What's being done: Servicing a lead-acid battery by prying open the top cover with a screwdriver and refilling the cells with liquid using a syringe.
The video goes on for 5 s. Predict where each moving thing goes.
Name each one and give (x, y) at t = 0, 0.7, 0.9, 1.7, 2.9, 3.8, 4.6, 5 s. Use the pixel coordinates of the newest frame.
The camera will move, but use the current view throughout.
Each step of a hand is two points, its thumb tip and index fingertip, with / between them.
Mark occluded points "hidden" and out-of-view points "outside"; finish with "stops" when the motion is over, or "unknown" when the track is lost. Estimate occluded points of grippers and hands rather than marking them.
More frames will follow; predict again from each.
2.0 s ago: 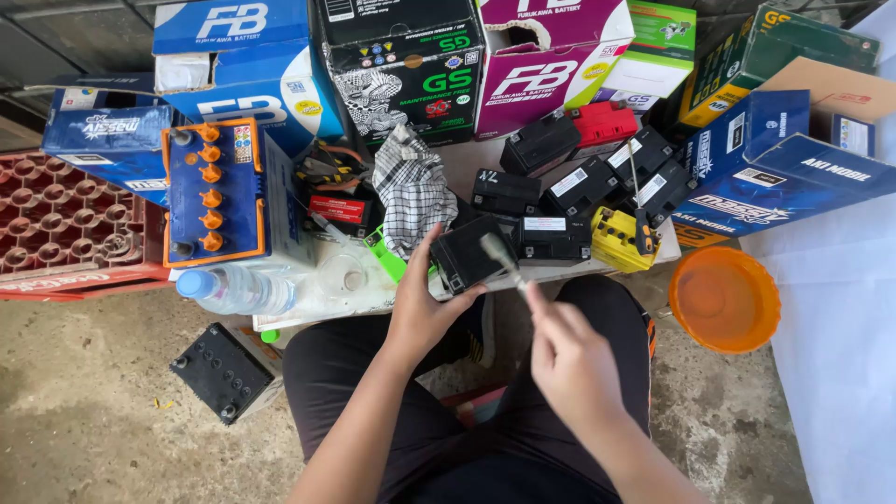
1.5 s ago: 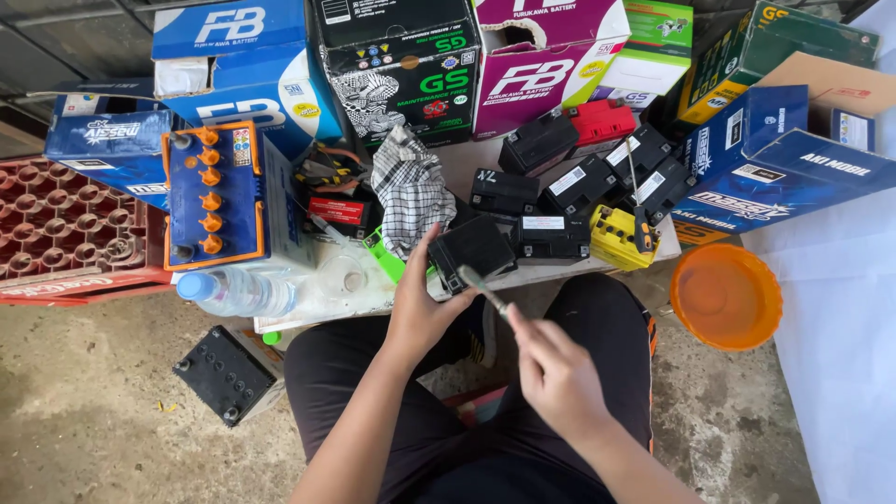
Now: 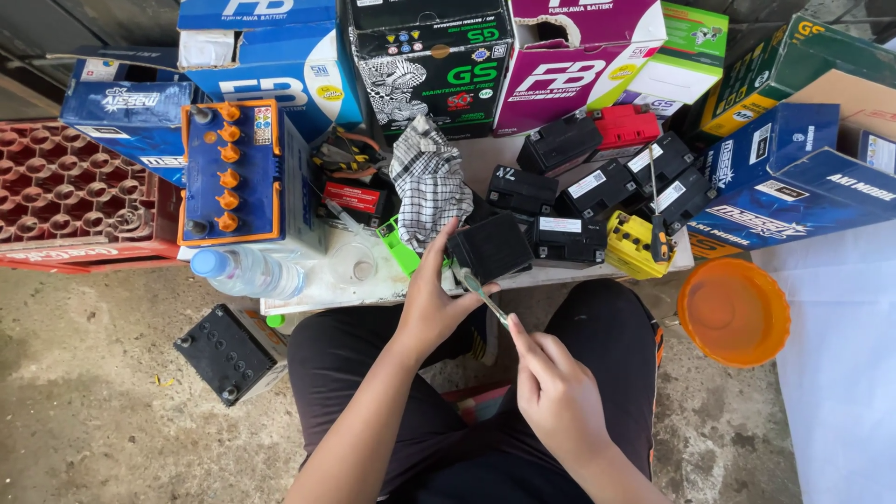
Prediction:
white and green toothbrush: (494, 308) (499, 295) (525, 280) (564, 248) (534, 257) (516, 286) (517, 252) (487, 260)
left hand: (495, 292)/(455, 221) (488, 289)/(453, 228) (490, 292)/(460, 237) (499, 280)/(480, 209) (502, 284)/(466, 214) stops
right hand: (528, 358)/(511, 320) (528, 343)/(514, 306) (541, 327)/(535, 290) (579, 292)/(576, 256) (555, 302)/(544, 260) (540, 334)/(531, 297) (536, 293)/(524, 259) (515, 299)/(495, 262)

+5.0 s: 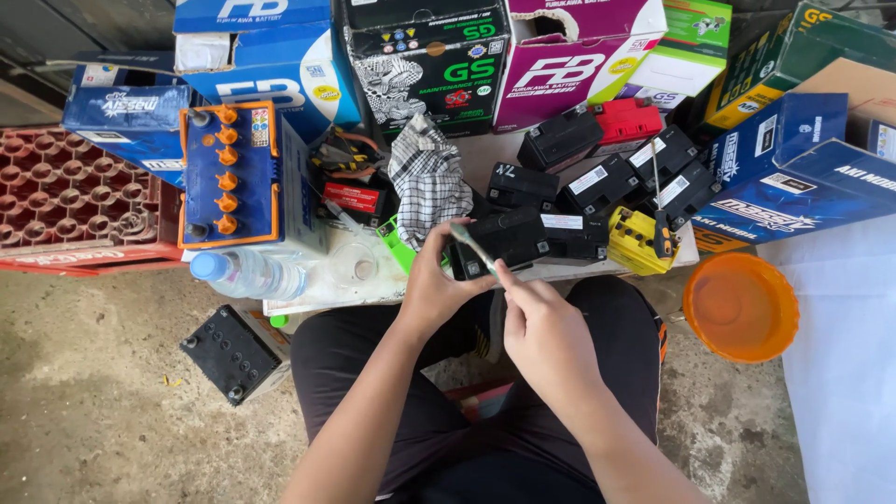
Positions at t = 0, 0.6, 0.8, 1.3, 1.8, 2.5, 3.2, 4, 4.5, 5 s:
white and green toothbrush: (486, 260) (503, 255) (553, 241) (527, 256) (620, 207) (611, 195) (615, 208) stops
screwdriver with black and orange handle: (659, 207) (659, 207) (659, 207) (659, 207) (659, 207) (659, 207) (681, 204) (650, 288) (590, 328) (638, 300)
left hand: (497, 281)/(462, 219) (505, 283)/(447, 202) (507, 284)/(449, 202) (508, 284)/(452, 202) (510, 286)/(472, 214) (513, 284)/(476, 215) (510, 286)/(473, 216) (496, 285)/(453, 206) (487, 259)/(472, 217) (488, 253)/(475, 221)
right hand: (514, 300)/(493, 263) (525, 308)/(509, 263) (571, 288)/(559, 247) (548, 306)/(533, 264) (626, 247)/(626, 210) (625, 206)/(647, 183) (675, 227)/(696, 200) (655, 314)/(661, 289) (600, 363)/(607, 319) (621, 315)/(627, 306)

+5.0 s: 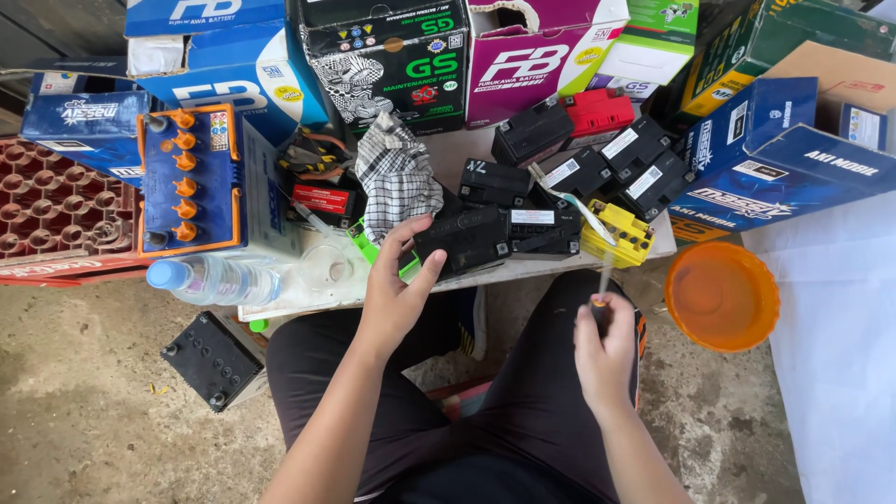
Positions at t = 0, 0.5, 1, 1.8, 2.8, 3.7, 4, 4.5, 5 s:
screwdriver with black and orange handle: (602, 294) (562, 234) (570, 235) (568, 233) (563, 226) (556, 318) (538, 311) (528, 291) (521, 297)
left hand: (443, 253)/(429, 221) (441, 254)/(427, 222) (441, 252)/(427, 222) (442, 252)/(429, 222) (443, 254)/(428, 224) (444, 256)/(431, 214) (460, 248)/(451, 204) stops
right hand: (585, 309)/(592, 300) (528, 240)/(565, 222) (534, 238)/(573, 226) (548, 234)/(563, 221) (538, 235)/(558, 224) (552, 342)/(558, 310) (545, 342)/(538, 310) (535, 325)/(526, 294) (526, 327)/(523, 296)

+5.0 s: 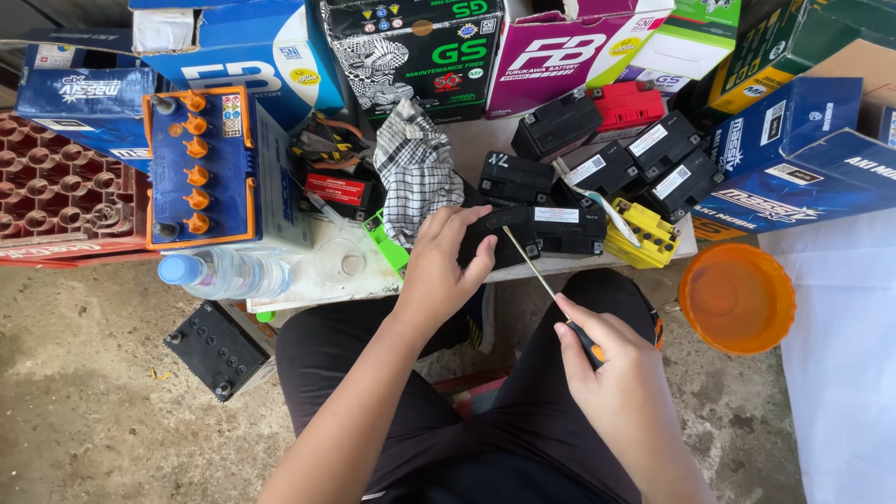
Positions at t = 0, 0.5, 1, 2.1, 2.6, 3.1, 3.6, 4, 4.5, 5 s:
right hand: (562, 334)/(559, 302) (547, 341)/(551, 307) (562, 333)/(565, 300) (555, 335)/(561, 302) (544, 334)/(554, 297) (545, 332)/(552, 294) (566, 335)/(563, 293) (556, 331)/(557, 292) (551, 329)/(552, 291) (549, 327)/(549, 289)

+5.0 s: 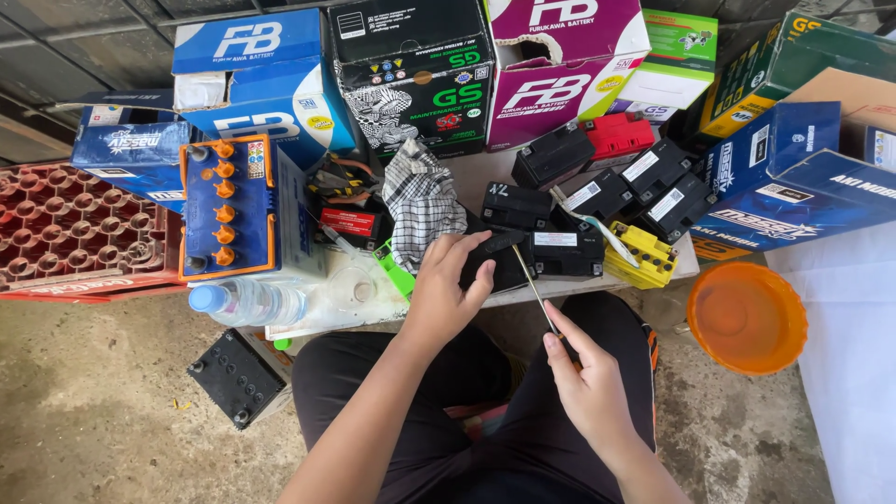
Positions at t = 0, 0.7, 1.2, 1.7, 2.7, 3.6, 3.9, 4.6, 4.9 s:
screwdriver with black and orange handle: (553, 328) (559, 335) (552, 338) (549, 334) (544, 333) (536, 331) (533, 335) stops
checkered cloth: (421, 202) (421, 202) (430, 202) (429, 176) (378, 51) (355, 68) stops
left hand: (491, 268)/(485, 235) (489, 267)/(483, 234) (448, 217)/(428, 161) (422, 200)/(418, 164) (402, 79)/(361, 19) (471, 286)/(463, 245) stops
right hand: (546, 344)/(546, 308) (555, 357)/(553, 319) (548, 359)/(549, 323) (545, 356)/(545, 320) (540, 356)/(539, 318) (543, 364)/(529, 324) (536, 364)/(526, 318) (524, 359)/(520, 318) (523, 359)/(519, 319)

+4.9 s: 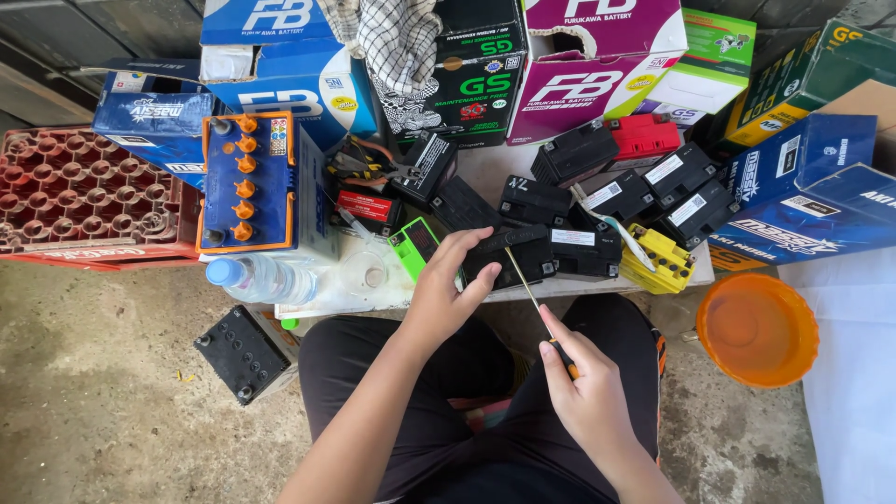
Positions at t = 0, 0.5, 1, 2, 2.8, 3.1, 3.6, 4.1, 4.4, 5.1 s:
screwdriver with black and orange handle: (547, 329) (545, 330) (545, 331) (549, 325) (542, 323) (542, 324) (541, 329) (547, 335) (537, 327) (528, 333)
right hand: (542, 352)/(540, 312) (539, 352)/(540, 311) (538, 350)/(539, 311) (543, 347)/(542, 305) (546, 357)/(535, 313) (546, 350)/(537, 306) (544, 349)/(533, 309) (549, 364)/(539, 322) (538, 354)/(525, 312) (524, 356)/(520, 316)

